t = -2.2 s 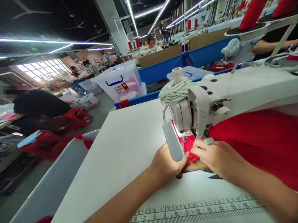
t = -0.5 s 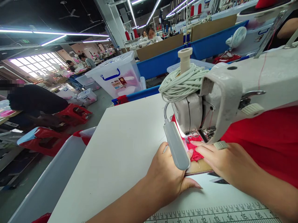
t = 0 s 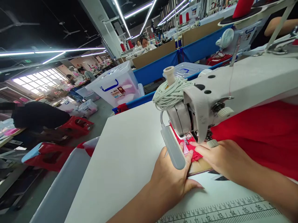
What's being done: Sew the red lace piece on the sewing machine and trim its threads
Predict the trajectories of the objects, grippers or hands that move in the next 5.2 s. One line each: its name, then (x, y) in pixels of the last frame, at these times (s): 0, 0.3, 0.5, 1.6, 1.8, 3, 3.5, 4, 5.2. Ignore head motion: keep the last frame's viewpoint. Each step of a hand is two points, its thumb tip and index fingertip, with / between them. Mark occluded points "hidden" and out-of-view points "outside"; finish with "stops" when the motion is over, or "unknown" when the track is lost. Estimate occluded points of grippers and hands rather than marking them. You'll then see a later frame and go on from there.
left hand: (211, 191)/(192, 153) (204, 192)/(190, 152) (204, 192)/(190, 152) (192, 182)/(189, 163) (199, 182)/(191, 160) (203, 183)/(193, 157) (201, 184)/(192, 156) (201, 187)/(190, 160) (199, 181)/(190, 156)

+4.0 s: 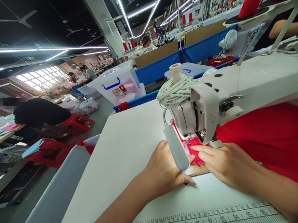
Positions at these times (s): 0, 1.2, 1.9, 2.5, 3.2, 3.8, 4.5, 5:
left hand: (203, 188)/(192, 160) (202, 182)/(192, 156) (201, 183)/(190, 157) (208, 196)/(192, 153) (214, 196)/(198, 157) (211, 189)/(195, 155) (212, 193)/(195, 156) (211, 193)/(196, 156)
right hand: (210, 155)/(206, 164) (212, 154)/(207, 162) (212, 154)/(208, 161) (210, 154)/(208, 163) (212, 159)/(203, 162) (212, 157)/(204, 160) stops

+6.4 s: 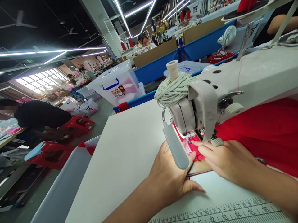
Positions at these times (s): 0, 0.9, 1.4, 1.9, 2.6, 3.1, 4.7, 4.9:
left hand: (218, 199)/(200, 151) (212, 197)/(197, 150) (214, 197)/(195, 153) (216, 197)/(196, 153) (219, 204)/(198, 151) (219, 203)/(199, 150) (189, 149)/(192, 152) (191, 152)/(192, 150)
right hand: (212, 154)/(206, 159) (201, 149)/(202, 154) (210, 139)/(216, 144) (210, 139)/(215, 146) (207, 152)/(215, 161) (207, 154)/(213, 162) (207, 143)/(201, 148) (205, 146)/(203, 153)

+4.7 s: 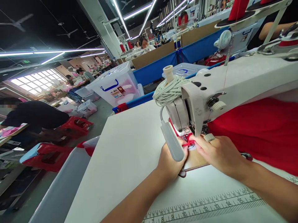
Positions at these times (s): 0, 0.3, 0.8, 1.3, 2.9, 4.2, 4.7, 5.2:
red lace piece: (187, 141) (186, 141) (186, 141) (188, 143) (186, 140) (186, 137) (184, 136) (182, 135)
left hand: (186, 146)/(188, 149) (187, 149)/(188, 147) (188, 151)/(191, 158) (211, 179)/(190, 151) (222, 193)/(191, 146) (214, 185)/(187, 146) (215, 185)/(187, 146) (210, 180)/(185, 144)
right hand: (202, 140)/(197, 145) (200, 143)/(198, 149) (203, 147)/(201, 154) unknown

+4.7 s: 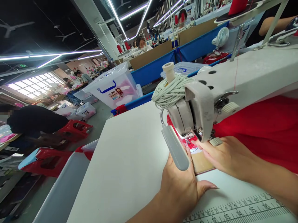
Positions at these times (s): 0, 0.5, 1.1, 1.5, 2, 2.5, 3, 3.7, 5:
red lace piece: (187, 139) (185, 137) (181, 134) (177, 129) (167, 130) (156, 174) (174, 177) (190, 167) (183, 169)
left hand: (224, 193)/(190, 149) (217, 188)/(188, 147) (216, 183)/(188, 144) (212, 177)/(189, 140) (204, 178)/(180, 147) (145, 175)/(135, 183) (159, 169)/(166, 163) (182, 163)/(182, 155) (176, 160)/(178, 157)
right hand: (206, 149)/(199, 147) (208, 149)/(207, 154) (204, 150)/(199, 148) (211, 148)/(206, 153) (209, 147)/(200, 152) unknown

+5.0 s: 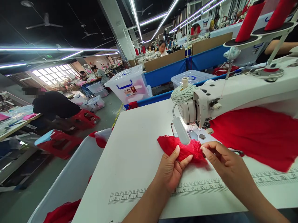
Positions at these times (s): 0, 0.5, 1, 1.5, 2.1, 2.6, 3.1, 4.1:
red lace piece: (183, 150) (181, 148) (181, 147) (180, 146) (182, 152) (177, 151) (171, 150) (174, 150)
metal thread snips: (236, 152) (223, 154) (199, 155) (193, 153) (199, 159) (217, 159) (233, 159) (220, 157)
left hand: (179, 144)/(180, 143) (178, 144)/(176, 146) (180, 145)/(179, 142) (180, 145)/(179, 145) (192, 153)/(194, 148) (180, 148)/(176, 146) (174, 146)/(173, 148) (178, 146)/(181, 148)
right hand: (206, 149)/(205, 153) (232, 162)/(227, 157) (204, 164)/(199, 152) (199, 161)/(196, 149) (195, 162)/(193, 152) unknown

